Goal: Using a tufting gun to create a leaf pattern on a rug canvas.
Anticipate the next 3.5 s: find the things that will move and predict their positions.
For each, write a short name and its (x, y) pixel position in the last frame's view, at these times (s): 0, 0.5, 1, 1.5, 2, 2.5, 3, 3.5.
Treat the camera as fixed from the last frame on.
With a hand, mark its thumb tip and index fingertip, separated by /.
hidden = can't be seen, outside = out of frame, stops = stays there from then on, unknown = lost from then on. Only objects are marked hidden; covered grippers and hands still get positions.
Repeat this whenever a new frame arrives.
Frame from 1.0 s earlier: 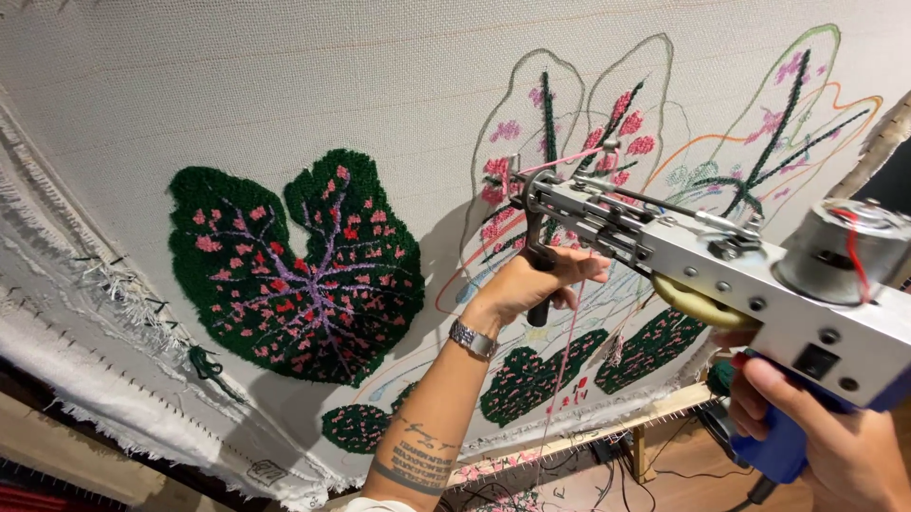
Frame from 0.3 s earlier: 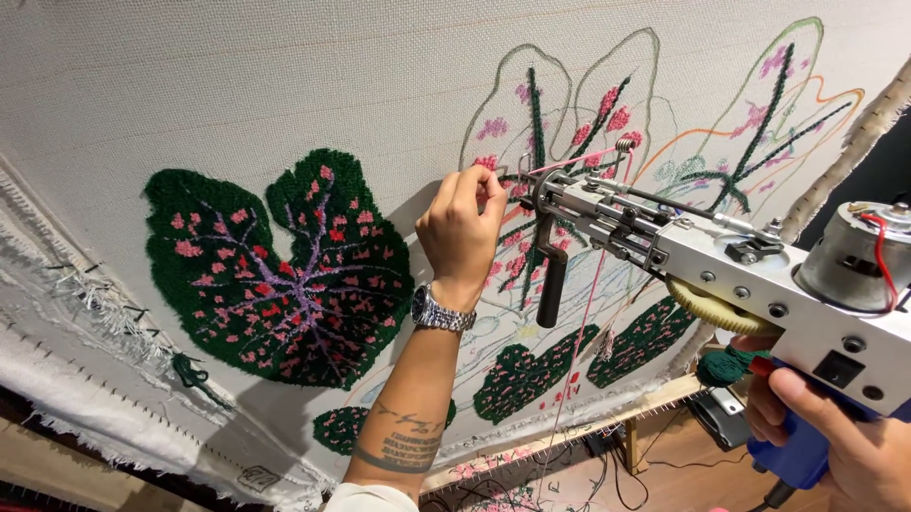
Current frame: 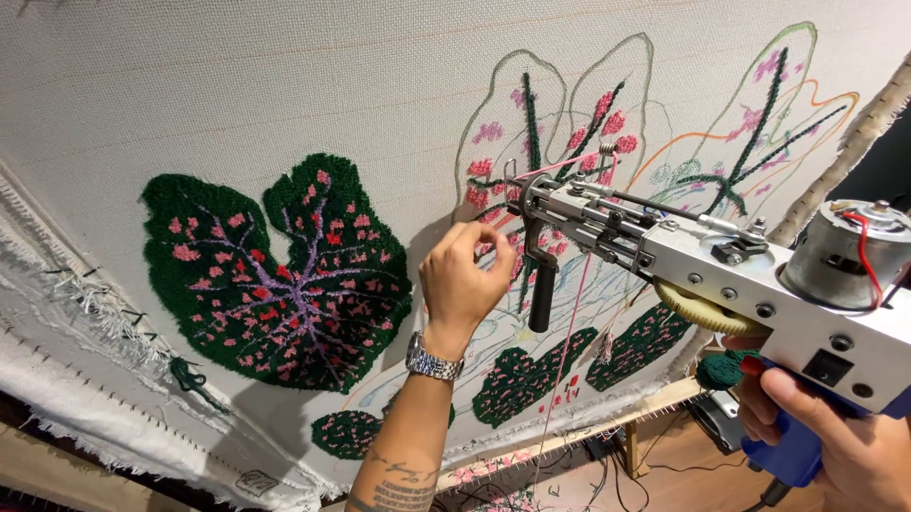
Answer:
silver and blue tufting gun: (737, 284) (706, 274) (698, 260) (676, 249) (678, 244) (696, 258) (733, 269) (790, 273)
left hand: (503, 236)/(494, 235) (558, 278)/(568, 257) (566, 269)/(569, 257) (562, 246)/(561, 236) (553, 241)/(557, 225) (575, 256)/(577, 237) (597, 273)/(588, 236) (513, 169)/(492, 168)
right hand: (767, 372)/(741, 349) (742, 364)/(720, 339) (733, 349)/(709, 330) (673, 325)/(669, 310) (672, 315)/(674, 311) (721, 343)/(714, 329) (769, 359)/(749, 347) (826, 375)/(786, 357)

